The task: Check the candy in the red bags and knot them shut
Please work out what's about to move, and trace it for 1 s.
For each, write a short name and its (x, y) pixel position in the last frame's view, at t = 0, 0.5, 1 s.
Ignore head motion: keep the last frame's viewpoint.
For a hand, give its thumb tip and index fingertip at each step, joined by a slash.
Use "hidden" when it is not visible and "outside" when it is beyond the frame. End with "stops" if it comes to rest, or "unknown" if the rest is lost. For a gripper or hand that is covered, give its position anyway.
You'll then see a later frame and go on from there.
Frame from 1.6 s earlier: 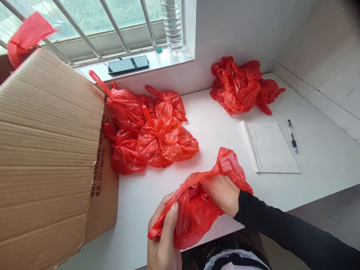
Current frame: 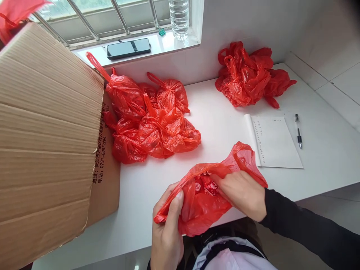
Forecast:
left hand: (182, 191)/(186, 179) (194, 196)/(178, 179) (184, 196)/(169, 185)

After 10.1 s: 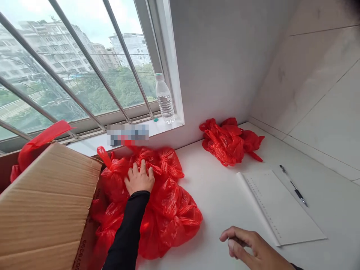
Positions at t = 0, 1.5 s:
red plastic bag of candy: (143, 161) (162, 208)
red plastic bag of candy: (226, 149) outside
left hand: (154, 168)/(146, 161) outside

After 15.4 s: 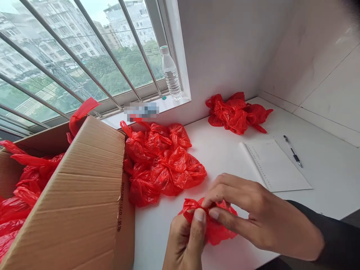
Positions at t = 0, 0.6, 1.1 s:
left hand: (199, 207)/(207, 231) (207, 220)/(208, 216) (196, 217)/(204, 197)
right hand: (214, 211)/(205, 209) (207, 200)/(195, 198) (208, 203)/(206, 205)

